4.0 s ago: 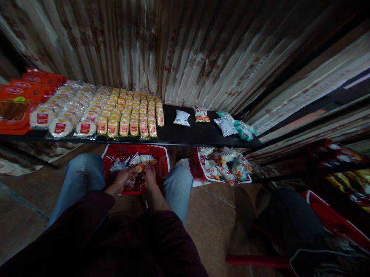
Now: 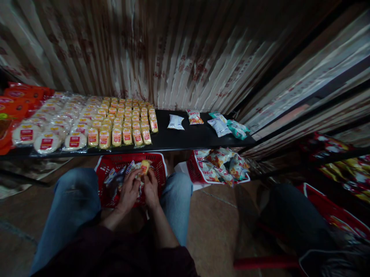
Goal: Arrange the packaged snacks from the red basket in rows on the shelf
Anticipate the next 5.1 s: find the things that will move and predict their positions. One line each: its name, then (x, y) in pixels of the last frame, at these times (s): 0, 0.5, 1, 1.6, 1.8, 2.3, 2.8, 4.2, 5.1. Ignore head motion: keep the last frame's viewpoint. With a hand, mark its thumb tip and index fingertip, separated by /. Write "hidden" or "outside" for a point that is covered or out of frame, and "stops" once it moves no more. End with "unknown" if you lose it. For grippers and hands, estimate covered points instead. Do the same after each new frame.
small yellow cake packet with red label: (145, 167) (151, 162) (145, 174) (146, 163) (150, 161) (158, 145) (161, 134) (158, 127) (156, 129)
left hand: (139, 177)/(142, 171) (146, 174)/(149, 166) (142, 174)/(144, 169) (148, 168)/(143, 164) (148, 164)/(145, 162) (153, 154)/(154, 148) (159, 145)/(159, 139) (161, 137)/(161, 130) (161, 138)/(159, 134)
right hand: (144, 175)/(144, 167) (153, 169)/(152, 162) (153, 168)/(153, 166) (151, 171)/(153, 169) (153, 168)/(154, 166) (160, 151)/(160, 150) (162, 140)/(164, 139) (162, 132)/(161, 132) (161, 136)/(159, 135)

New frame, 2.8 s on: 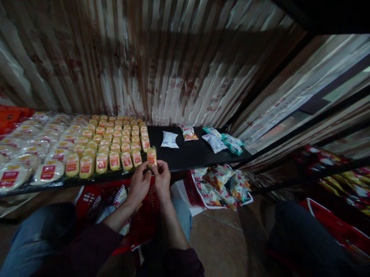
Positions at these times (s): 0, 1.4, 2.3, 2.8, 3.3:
small yellow cake packet with red label: (152, 158) (149, 149) (147, 150) stops
left hand: (150, 171)/(151, 163) (152, 162)/(152, 153) (153, 161)/(151, 156) (147, 171)/(148, 159) (143, 168)/(145, 157)
right hand: (153, 165)/(155, 163) (153, 155)/(152, 154) (153, 157)/(150, 156) (159, 151)/(156, 148) (152, 137)/(149, 136)

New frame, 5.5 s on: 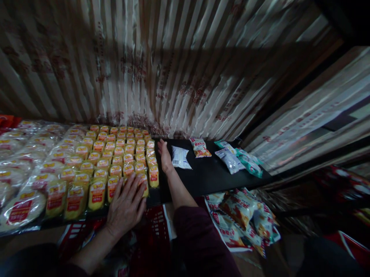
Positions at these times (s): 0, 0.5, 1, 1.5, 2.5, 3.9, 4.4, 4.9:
left hand: (145, 198)/(147, 183) (138, 218)/(144, 201) (143, 218)/(145, 198) (141, 211)/(143, 192) (140, 203)/(144, 187) (143, 205)/(144, 185) stops

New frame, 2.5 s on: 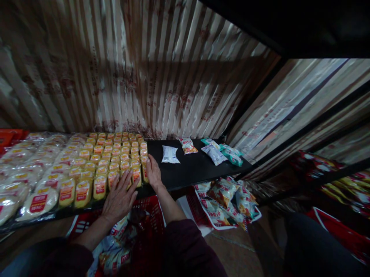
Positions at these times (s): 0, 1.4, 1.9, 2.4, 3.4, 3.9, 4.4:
left hand: (137, 192)/(140, 178) (140, 193)/(140, 177) (140, 192)/(139, 177) (140, 193)/(139, 177) outside (106, 271)/(104, 272) (111, 258)/(108, 252)
right hand: (149, 159)/(148, 154) (146, 143)/(145, 142) (148, 140)/(146, 139) (160, 148)/(156, 145) outside (123, 260)/(120, 258) (112, 271)/(109, 267)

